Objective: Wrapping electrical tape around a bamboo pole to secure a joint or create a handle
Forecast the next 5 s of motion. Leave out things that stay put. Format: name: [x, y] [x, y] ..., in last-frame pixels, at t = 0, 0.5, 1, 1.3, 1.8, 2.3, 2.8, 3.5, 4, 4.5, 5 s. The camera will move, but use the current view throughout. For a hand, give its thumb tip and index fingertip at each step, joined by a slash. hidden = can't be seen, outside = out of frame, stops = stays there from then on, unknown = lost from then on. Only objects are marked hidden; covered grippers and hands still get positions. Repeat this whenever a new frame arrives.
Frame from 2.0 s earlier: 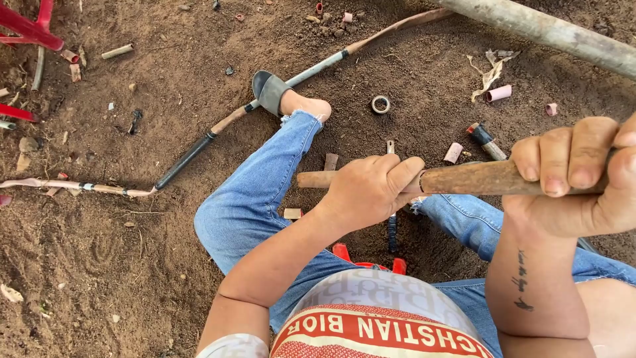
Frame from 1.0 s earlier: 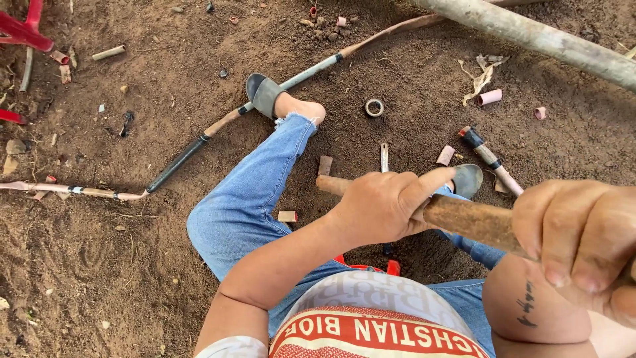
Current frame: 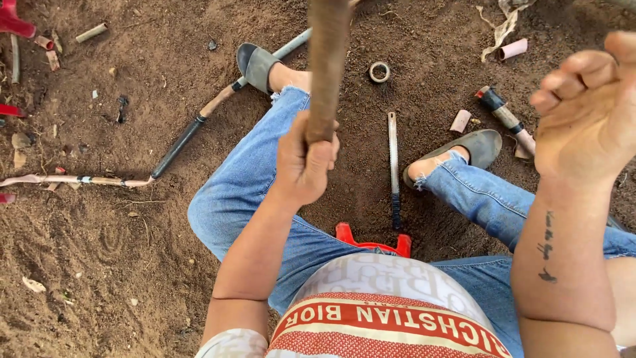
wooden pole with black tape band: [326, 65] [226, 49] [244, 51] [230, 50] [223, 35] outside outside outside outside outside outside
roll of black electrical tape: [379, 72] [379, 72] [379, 72] [379, 72] [396, 80] [524, 113] [628, 271] hidden hidden hidden hidden
left hand: [329, 142]/[336, 125] [268, 128]/[284, 108] [274, 130]/[290, 119] [268, 133]/[283, 121] [271, 128]/[289, 118] [363, 110]/[379, 109] [459, 215]/[475, 198] [547, 233]/[571, 206] [541, 227]/[568, 206] [541, 228]/[546, 219] [538, 222]/[539, 214]
right hand: outside/[619, 41] [499, 94]/[518, 49] [400, 115]/[402, 100] [400, 96]/[405, 82] [406, 107]/[411, 104] [525, 97]/[526, 89] [634, 174]/outside outside outside outside outside

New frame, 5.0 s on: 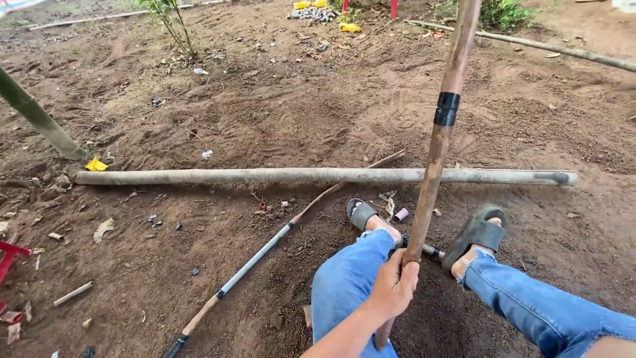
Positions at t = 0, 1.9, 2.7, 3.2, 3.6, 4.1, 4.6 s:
wooden pole with black tape band: [434, 171] [392, 178] [511, 177] [531, 183] [534, 184] [552, 187] [486, 166]
roll of black electrical tape: hidden hidden [522, 184] [535, 189] [542, 186] [543, 189] [555, 192]
left hand: [417, 264]/[418, 265] [405, 263]/[409, 265] [485, 262]/[468, 252] [472, 278]/[468, 258] [465, 265]/[464, 285] [480, 264]/[468, 261] [459, 234]/[447, 220]

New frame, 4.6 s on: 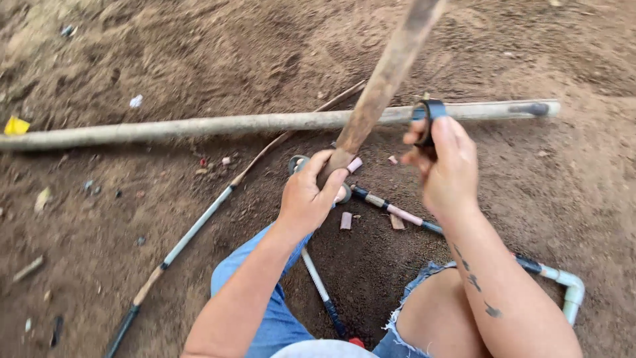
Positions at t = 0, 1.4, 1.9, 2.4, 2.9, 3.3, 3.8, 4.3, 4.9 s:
wooden pole with black tape band: [383, 85] [380, 92] [354, 91] [360, 84] [345, 80] [347, 81] [333, 80] [340, 80] [333, 97]
roll of black electrical tape: [428, 122] [356, 190] [352, 179] [343, 182] [338, 188] [342, 196] [346, 207] [348, 201] [351, 194]
left hand: [343, 174]/[339, 157] [333, 183]/[343, 178] [351, 193]/[342, 181] [352, 195]/[339, 181] [340, 200]/[330, 198] [332, 196]/[320, 205] [335, 207]/[323, 201] [332, 203]/[330, 190] [334, 201]/[334, 178]
right hand: [441, 118]/[416, 126] [350, 216]/[348, 205] [354, 213]/[349, 210] [349, 200]/[345, 200] [338, 213]/[345, 210] [339, 220]/[343, 211] [341, 231]/[343, 213] [349, 228]/[344, 210] [354, 218]/[346, 199]

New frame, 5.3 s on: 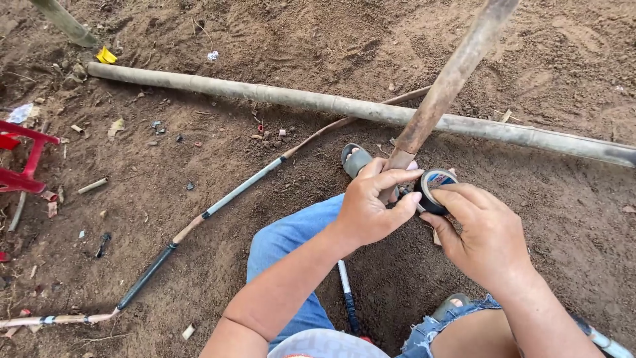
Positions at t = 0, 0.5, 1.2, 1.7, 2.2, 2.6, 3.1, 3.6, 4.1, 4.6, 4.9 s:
wooden pole with black tape band: [444, 89] [459, 98] [462, 99] [466, 103] [472, 106] [469, 104] [464, 102] [449, 99] stops
roll of black electrical tape: [436, 191] [444, 193] [445, 196] [445, 199] [456, 197] [454, 199] [452, 197] stops
left hand: [413, 202]/[420, 177] [420, 198]/[426, 179] [419, 201]/[428, 183] [420, 209]/[428, 185] [427, 200]/[438, 182] [429, 201]/[437, 182] [428, 196]/[438, 181] [428, 195]/[433, 181] [424, 200]/[432, 181] [422, 192]/[434, 181] [425, 203]/[432, 182]
right hand: [431, 218]/[434, 193] [435, 218]/[440, 194] [438, 225]/[442, 198] [439, 226]/[441, 198] [447, 221]/[454, 198] [446, 219]/[451, 198] [444, 219]/[451, 196] [440, 218]/[446, 196] [438, 220]/[446, 196] [437, 221]/[447, 200] [437, 219]/[441, 205]

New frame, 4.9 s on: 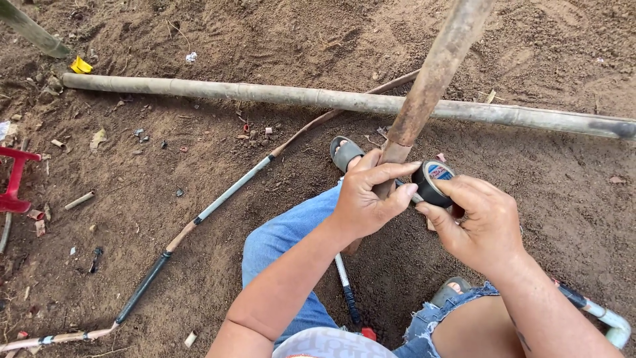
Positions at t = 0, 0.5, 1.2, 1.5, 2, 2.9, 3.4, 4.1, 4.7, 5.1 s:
wooden pole with black tape band: [429, 86] [444, 87] [444, 85] [448, 84] [443, 84] [450, 83] [448, 83] [459, 83] [450, 83] [452, 86]
roll of black electrical tape: [433, 183] [438, 186] [439, 183] [440, 183] [437, 186] [439, 190] stops

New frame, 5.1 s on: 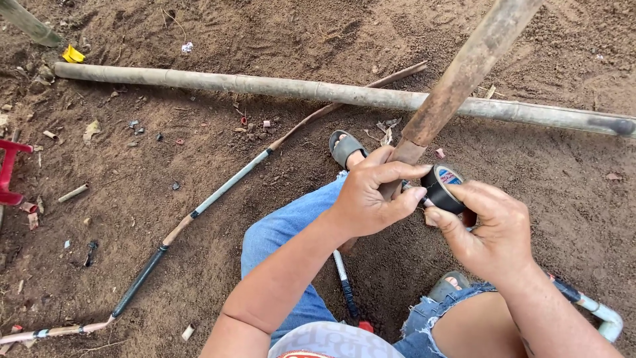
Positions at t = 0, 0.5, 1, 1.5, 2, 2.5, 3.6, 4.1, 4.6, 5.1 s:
wooden pole with black tape band: [457, 84] [446, 86] [449, 87] [459, 89] [464, 92] [457, 92] [435, 94] [447, 98] [422, 90] [445, 99]
left hand: [418, 196]/[427, 174] [413, 189]/[426, 174] [418, 200]/[423, 179] [417, 202]/[424, 182] [415, 201]/[422, 183] [408, 200]/[420, 181] [409, 192]/[412, 177] [407, 188]/[410, 176] [399, 182]/[403, 175] [411, 191]/[415, 179]
right hand: [428, 215]/[437, 189] [428, 214]/[433, 198] [423, 216]/[434, 193] [423, 218]/[435, 201] [424, 219]/[434, 203] [422, 221]/[432, 200] [428, 200]/[433, 187] [428, 201]/[432, 187] [431, 207]/[434, 192] [433, 205]/[435, 188]

